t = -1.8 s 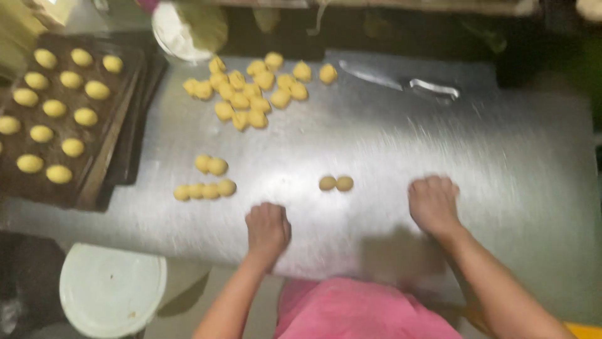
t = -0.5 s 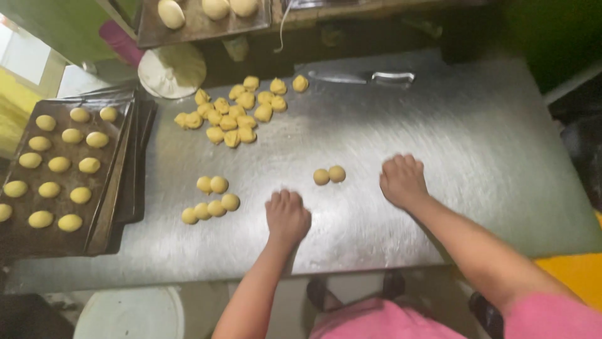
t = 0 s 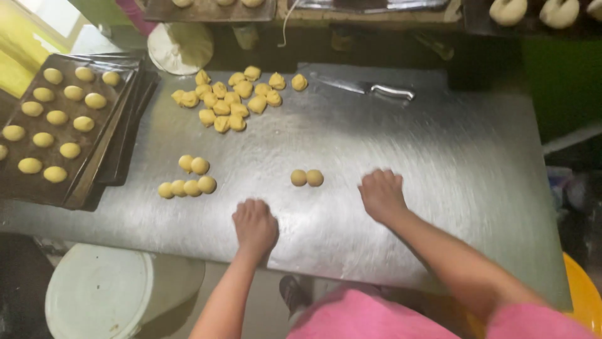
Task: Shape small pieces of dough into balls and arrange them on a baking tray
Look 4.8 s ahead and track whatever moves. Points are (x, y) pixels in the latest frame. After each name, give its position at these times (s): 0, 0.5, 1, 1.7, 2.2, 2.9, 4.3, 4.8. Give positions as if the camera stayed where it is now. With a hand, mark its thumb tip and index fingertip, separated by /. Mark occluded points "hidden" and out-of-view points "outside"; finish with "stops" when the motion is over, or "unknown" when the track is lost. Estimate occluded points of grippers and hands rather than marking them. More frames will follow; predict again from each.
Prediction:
left hand: (266, 208)/(261, 208) (264, 200)/(263, 205) (261, 204)/(259, 209) (270, 176)/(262, 180) (267, 169)/(262, 178) (271, 174)/(268, 179) (265, 165)/(268, 167) (297, 193)/(304, 172)
right hand: (359, 180)/(367, 182) (370, 183)/(372, 186) (375, 193)/(375, 193) (365, 156)/(369, 160) (350, 153)/(359, 159) (352, 176)/(363, 182) (338, 151)/(349, 159) (331, 185)/(331, 164)

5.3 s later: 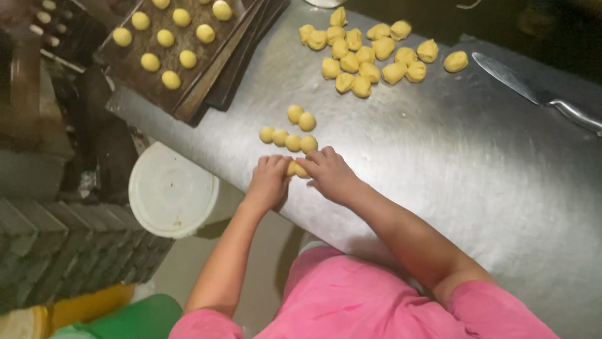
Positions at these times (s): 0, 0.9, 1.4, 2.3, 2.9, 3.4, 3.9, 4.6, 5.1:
smooth dough ball: (404, 178) (322, 166) stops
yellow dough piece: (361, 87) hidden hidden hidden hidden hidden hidden hidden (454, 190)
left hand: (294, 177)/(292, 160) (397, 175)/(387, 172) (388, 167)/(379, 169) (375, 184)/(371, 181) (384, 165)/(371, 168) (387, 159)/(381, 163) (410, 144)/(398, 153) (418, 150)/(413, 158) (451, 201)/(458, 178)
right hand: (306, 175)/(302, 160) (493, 196)/(494, 192) (504, 206)/(510, 211) (488, 217)/(495, 221) (492, 193)/(494, 196) (495, 185)/(495, 193) (500, 169)/(506, 189) (459, 159)/(471, 166) (461, 200)/(457, 184)

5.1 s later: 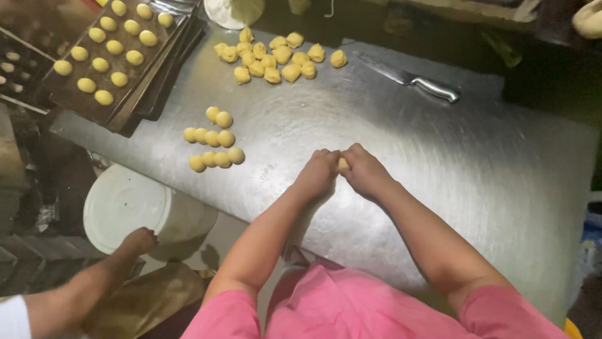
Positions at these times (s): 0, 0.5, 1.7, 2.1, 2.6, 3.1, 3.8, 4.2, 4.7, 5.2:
left hand: (336, 173)/(340, 152) (310, 78)/(305, 52) (285, 156)/(280, 160) (276, 162)/(274, 167) (284, 162)/(280, 168) (275, 173)/(271, 177) (291, 160)/(285, 163) (284, 156)/(281, 157) (275, 157)/(272, 162) (279, 135)/(273, 140)
right hand: (340, 168)/(339, 157) (334, 54)/(341, 43) (386, 166)/(395, 172) (386, 180)/(393, 184) (392, 169)/(396, 178) (392, 179)/(394, 183) (380, 154)/(385, 156) (386, 161)/(388, 157) (385, 159)/(387, 164) (381, 151)/(393, 165)

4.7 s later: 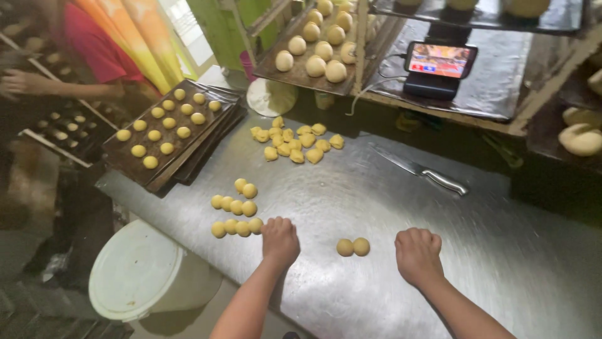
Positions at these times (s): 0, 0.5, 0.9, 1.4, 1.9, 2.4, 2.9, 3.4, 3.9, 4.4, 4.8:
yellow dough piece: (345, 247) (345, 247) (345, 247) (345, 247) (345, 247) (337, 228) (315, 200) stops
yellow dough piece: (361, 247) (361, 247) (361, 247) (361, 247) (361, 247) (347, 225) (328, 202) stops
yellow dough piece: hidden hidden hidden (408, 258) (385, 240) (363, 223) (341, 205) stops
rough dough piece: (336, 141) (336, 141) (336, 141) (336, 141) (336, 141) (336, 141) (338, 136) (383, 226) hidden hidden hidden
left hand: (293, 224)/(289, 229) (298, 205)/(293, 209) (298, 218)/(293, 220) (301, 213)/(297, 218) (308, 224)/(314, 225) (338, 229)/(339, 218) (328, 143)/(332, 123) (366, 215)/(380, 202) (300, 231)/(292, 232) (309, 230)/(301, 233) (295, 222)/(290, 225)
right hand: (397, 237)/(400, 243) (394, 229)/(405, 243) (401, 250)/(410, 264) (391, 242)/(402, 250) (376, 241)/(381, 234) (343, 228)/(345, 214) (359, 219)/(373, 204) (372, 221)/(381, 210) (379, 228)/(389, 229) (387, 239)/(397, 247) (387, 236)/(395, 241)

